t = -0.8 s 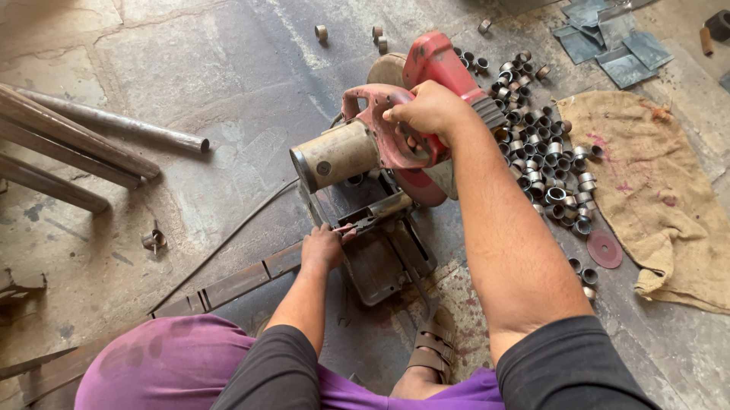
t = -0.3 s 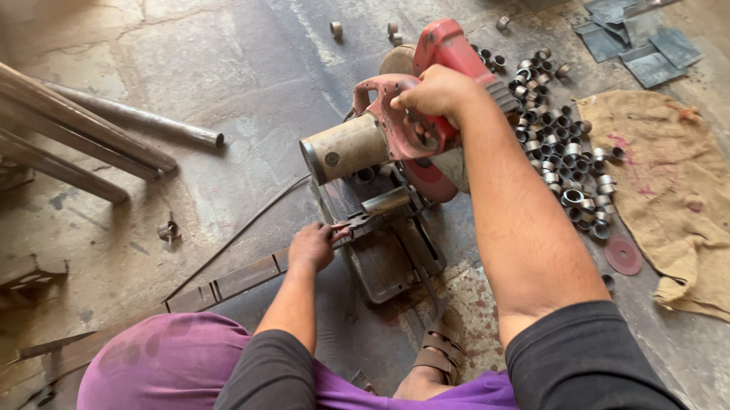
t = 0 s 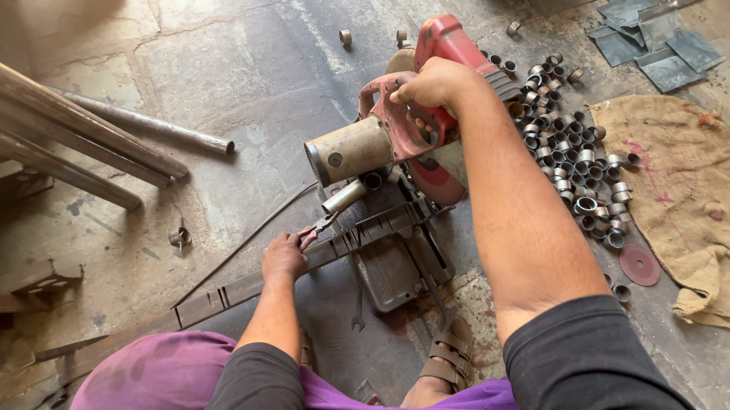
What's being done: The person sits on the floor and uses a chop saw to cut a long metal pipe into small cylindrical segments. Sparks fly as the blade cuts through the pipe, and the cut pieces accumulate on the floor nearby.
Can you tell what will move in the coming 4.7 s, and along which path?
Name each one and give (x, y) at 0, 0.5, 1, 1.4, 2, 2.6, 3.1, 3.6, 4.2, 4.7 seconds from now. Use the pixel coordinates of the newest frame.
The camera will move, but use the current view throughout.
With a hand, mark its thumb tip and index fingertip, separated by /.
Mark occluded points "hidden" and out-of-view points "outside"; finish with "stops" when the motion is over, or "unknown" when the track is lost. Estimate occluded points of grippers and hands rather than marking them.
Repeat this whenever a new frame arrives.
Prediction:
red-handled pliers: (311, 232) (336, 223) (365, 215) (353, 213) (375, 204) (352, 213) (333, 221) (365, 230) (363, 235) (371, 234)
short metal pipe: (344, 196) (368, 190) (404, 190) (386, 184) (401, 183) (388, 194) (377, 203) (406, 209) (405, 212) (411, 212)
left hand: (304, 246)/(299, 241) (334, 230)/(324, 231) (363, 222)/(351, 222) (353, 219)/(341, 220) (379, 207)/(366, 209) (388, 191)/(375, 197) (319, 232)/(319, 228) (356, 241)/(353, 239) (351, 244)/(343, 232) (371, 241)/(357, 235)
right hand: (394, 100)/(412, 108) (403, 103)/(422, 105) (403, 103)/(420, 107) (405, 104)/(421, 105) (409, 111)/(421, 110) (403, 108)/(414, 109) (393, 106)/(411, 107) (402, 111)/(411, 117) stops

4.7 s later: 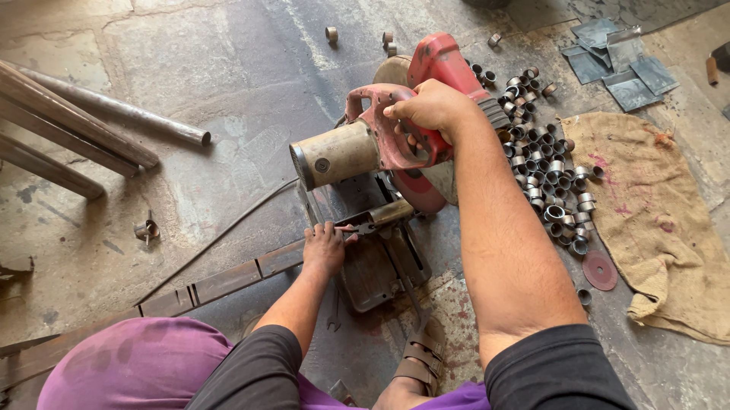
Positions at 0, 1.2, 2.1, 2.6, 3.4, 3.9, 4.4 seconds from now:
red chop saw: (387, 150) (397, 161) (399, 163) (401, 162) (402, 164) stops
left hand: (350, 239)/(336, 233) (357, 232)/(344, 233) stops
right hand: (390, 115)/(398, 117) (402, 151)/(410, 151) (403, 150)/(412, 151) (407, 151)/(416, 152) (408, 156)/(418, 155) (409, 160)/(420, 158) (411, 165)/(420, 163)

